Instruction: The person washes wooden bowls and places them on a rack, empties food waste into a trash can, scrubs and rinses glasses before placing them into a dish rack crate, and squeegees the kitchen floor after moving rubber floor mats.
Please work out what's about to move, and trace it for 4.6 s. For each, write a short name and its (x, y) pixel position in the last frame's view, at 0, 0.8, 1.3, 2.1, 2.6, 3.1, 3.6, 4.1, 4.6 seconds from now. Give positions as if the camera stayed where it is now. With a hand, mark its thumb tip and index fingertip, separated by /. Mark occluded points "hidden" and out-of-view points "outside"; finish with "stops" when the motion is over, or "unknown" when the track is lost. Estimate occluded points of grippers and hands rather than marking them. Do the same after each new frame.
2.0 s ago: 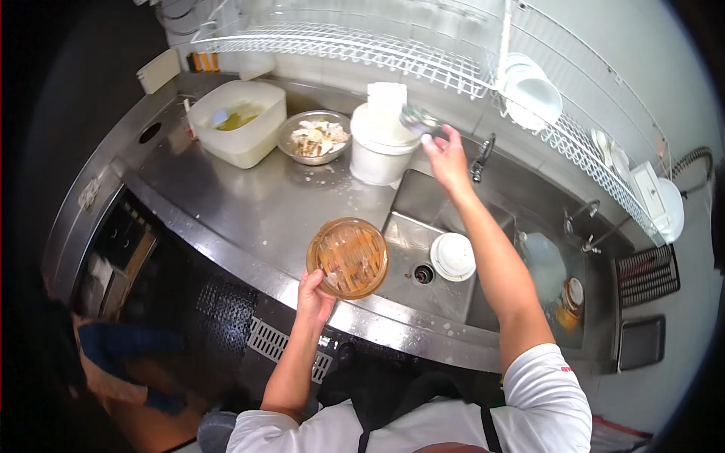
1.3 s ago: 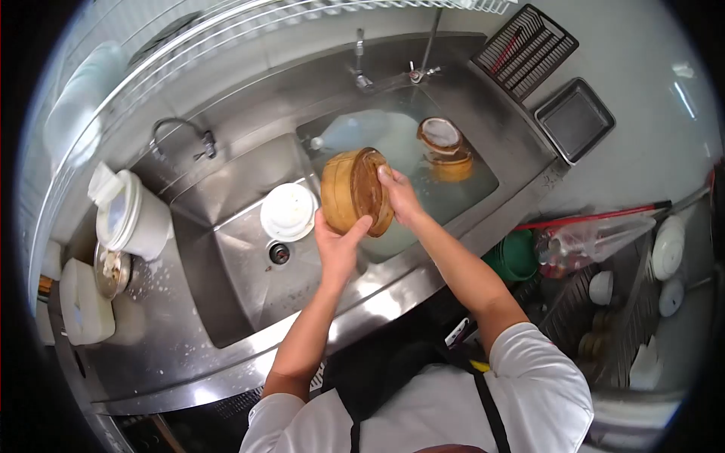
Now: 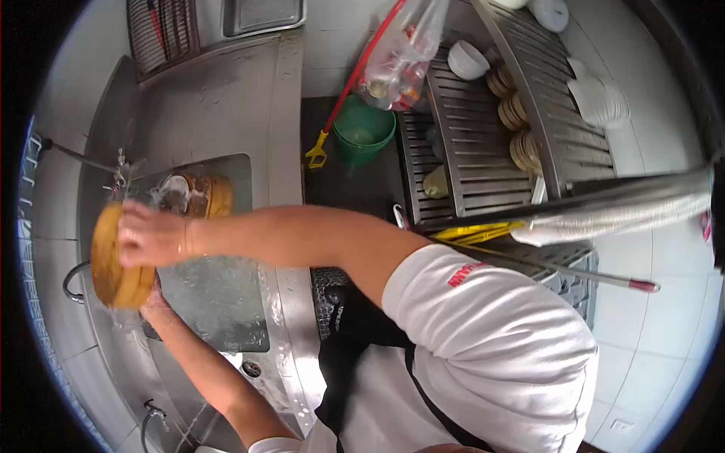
round bamboo steamer basket: (122, 256) (487, 155) (487, 144) stops
round bamboo steamer basket: (213, 197) (213, 197) (221, 199) (219, 204) (142, 197) (453, 139) (503, 143) (502, 133) (493, 103)
round bamboo steamer basket: (179, 195) (179, 195) (179, 195) (163, 249) (180, 274) (161, 291) (160, 187) (204, 95) (216, 115)
left hand: (118, 261)/(123, 241) (173, 250)/(166, 261) (216, 221)/(226, 211) (183, 247)/(172, 260) (200, 281)/(181, 280) (154, 288)/(157, 295) (135, 207)/(130, 214) (166, 120)/(160, 127) (179, 141)/(173, 146)
right hand: (133, 265)/(135, 259) (481, 146)/(465, 151) (224, 168)/(232, 153) (221, 198)/(228, 182) (181, 192)/(143, 204) (455, 149)/(457, 152) (508, 161)/(503, 165) (507, 153)/(500, 159) (496, 133)/(490, 144)

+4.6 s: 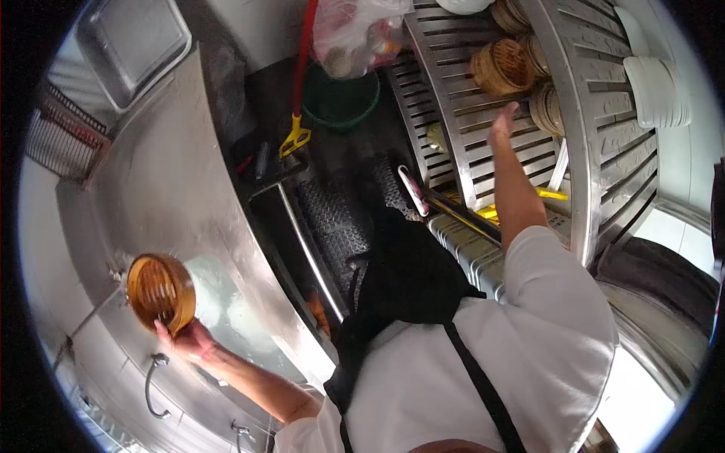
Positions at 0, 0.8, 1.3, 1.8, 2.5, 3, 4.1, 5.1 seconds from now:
round bamboo steamer basket: (161, 292) (239, 414) (240, 374) (207, 396) (406, 124) (501, 119) hidden hidden
left hand: (154, 322)/(151, 308) (259, 435)/(236, 428) (245, 361)/(245, 370) (221, 389)/(207, 387) (205, 339)/(202, 325) (213, 357)/(209, 351) (390, 437)/(395, 433) outside
right hand: (513, 102)/(505, 110) (224, 394)/(219, 385) (240, 375)/(238, 361) (217, 392)/(209, 374) (416, 143)/(408, 133) (388, 127)/(378, 127) (224, 354)/(213, 353) (257, 345)/(254, 335)

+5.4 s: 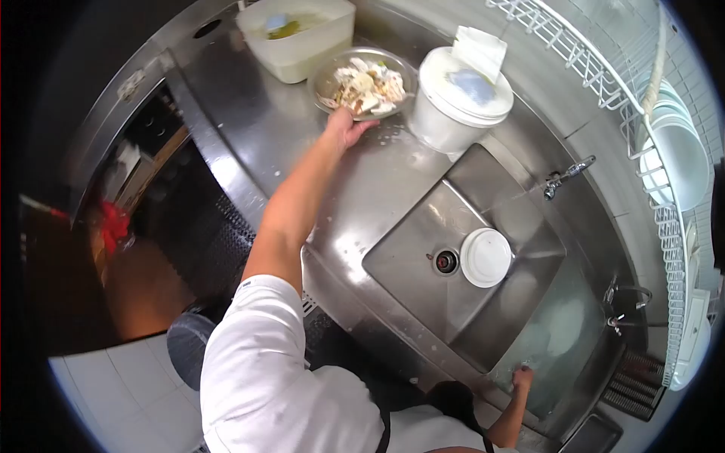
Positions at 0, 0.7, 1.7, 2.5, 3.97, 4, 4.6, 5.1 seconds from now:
stainless steel bowl: (362, 84) (237, 240) (183, 358) (279, 107) (361, 76) stops
white drinking straw: hidden hidden hidden (145, 58) (230, 11) (232, 21) (161, 286) (193, 298)
left hand: (357, 107)/(362, 99) (260, 296)/(262, 268) outside (130, 377)/(131, 368) (181, 38)/(188, 29) (188, 32)/(195, 24) outside (211, 22)/(217, 10)
right hand: (517, 364)/(518, 370) (492, 330)/(499, 323) (175, 332)/(182, 334) (263, 131)/(264, 136) (201, 3)/outside (195, 10)/(202, 5) (116, 261)/(119, 268) (151, 271)/(155, 280)

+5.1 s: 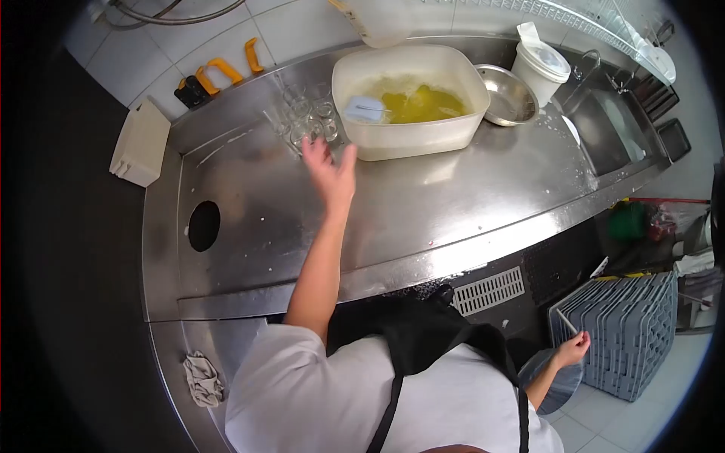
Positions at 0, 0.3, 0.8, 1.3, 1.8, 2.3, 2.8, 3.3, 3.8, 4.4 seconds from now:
blue scouring sponge: (364, 110) (364, 110) (364, 110) (364, 110) (364, 110) (364, 110) (364, 110) (364, 110) (357, 102) (267, 181)
white drinking straw: (569, 324) (490, 402) (571, 402) hidden hidden hidden hidden hidden hidden hidden
tall clear drinking glass: (318, 151) (321, 154) (381, 209) (605, 376) (555, 396) (549, 405) (552, 390) (449, 248) (319, 272) (283, 196)
left hand: (354, 147)/(308, 137) (344, 143)/(334, 141) (424, 232)/(408, 207) (604, 405)/(617, 377) (573, 359)/(578, 343) (528, 347)/(528, 330) (519, 336)/(516, 316) (460, 254)/(439, 224) (330, 271)/(311, 261) (266, 190)/(289, 180)
right hand: (583, 332)/(584, 332) (515, 405)/(516, 406) (590, 404)/(596, 415) (601, 389)/(613, 381) (567, 390)/(558, 390) (545, 407)/(549, 410) (543, 397)/(549, 396) (488, 261)/(488, 232) (369, 123)/(349, 112) (268, 188)/(268, 167)

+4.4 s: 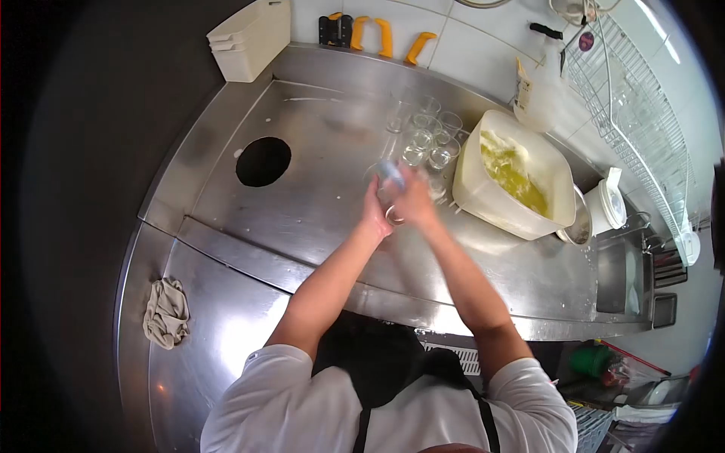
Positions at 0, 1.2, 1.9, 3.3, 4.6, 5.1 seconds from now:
blue scouring sponge: (392, 174) (372, 213) (402, 218) (376, 221) (454, 243) (459, 233)
tall clear drinking glass: (389, 195) (356, 210) (357, 132) (367, 126) stops
small clear drinking glass: (417, 147) (417, 147) (417, 147) (357, 217) (346, 160) (346, 160)
small clear drinking glass: (443, 153) (443, 153) (443, 153) (443, 153) (443, 153) (427, 201)
left hand: (378, 179)/(399, 183) (374, 220)/(371, 189) (376, 144)/(347, 132) (373, 236)/(366, 190) (429, 194)/(414, 167) (443, 202)/(433, 201)
right hand: (393, 182)/(402, 163) (368, 220)/(359, 208) (413, 207)/(413, 201) (372, 200)/(371, 210) (453, 234)/(456, 234) (469, 232)/(466, 226)

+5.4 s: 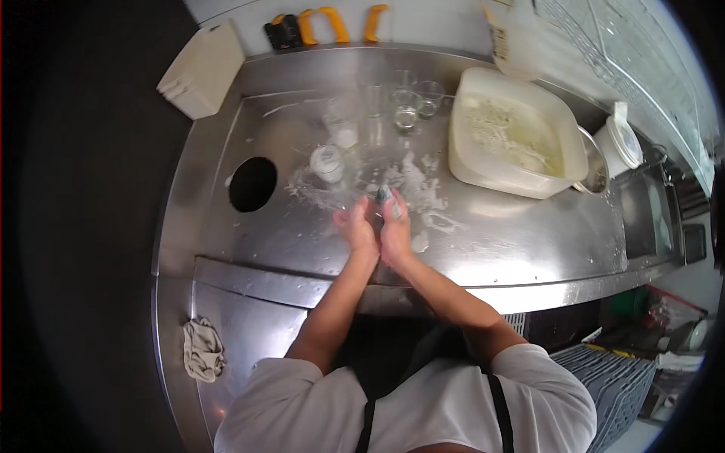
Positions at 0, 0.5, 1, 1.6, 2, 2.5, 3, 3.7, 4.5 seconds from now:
blue scouring sponge: (390, 203) (353, 218) (386, 230) (434, 149) (535, 153) (539, 129) (365, 208) (381, 240) hidden
small clear drinking glass: (360, 214) (349, 222) (372, 235) (369, 160) (370, 138) stops
small clear drinking glass: (404, 111) (404, 111) (404, 111) (404, 111) (404, 111) (422, 184) (383, 241) (386, 230) (422, 201)
left hand: (361, 200)/(350, 209) (363, 237)/(348, 198) (381, 247)/(388, 206) (380, 164)/(352, 152) (430, 143)/(408, 120) (428, 171)/(418, 170) (379, 227)/(381, 217) (375, 255)/(375, 209) (424, 220)/(410, 192)
right hand: (389, 200)/(389, 190) (343, 209)/(353, 214) (381, 251)/(373, 235) (419, 156)/(427, 146) (529, 157)/(530, 149) (543, 133)/(544, 119) (363, 221)/(371, 201) (376, 250)/(372, 230) (427, 201)/(419, 190)

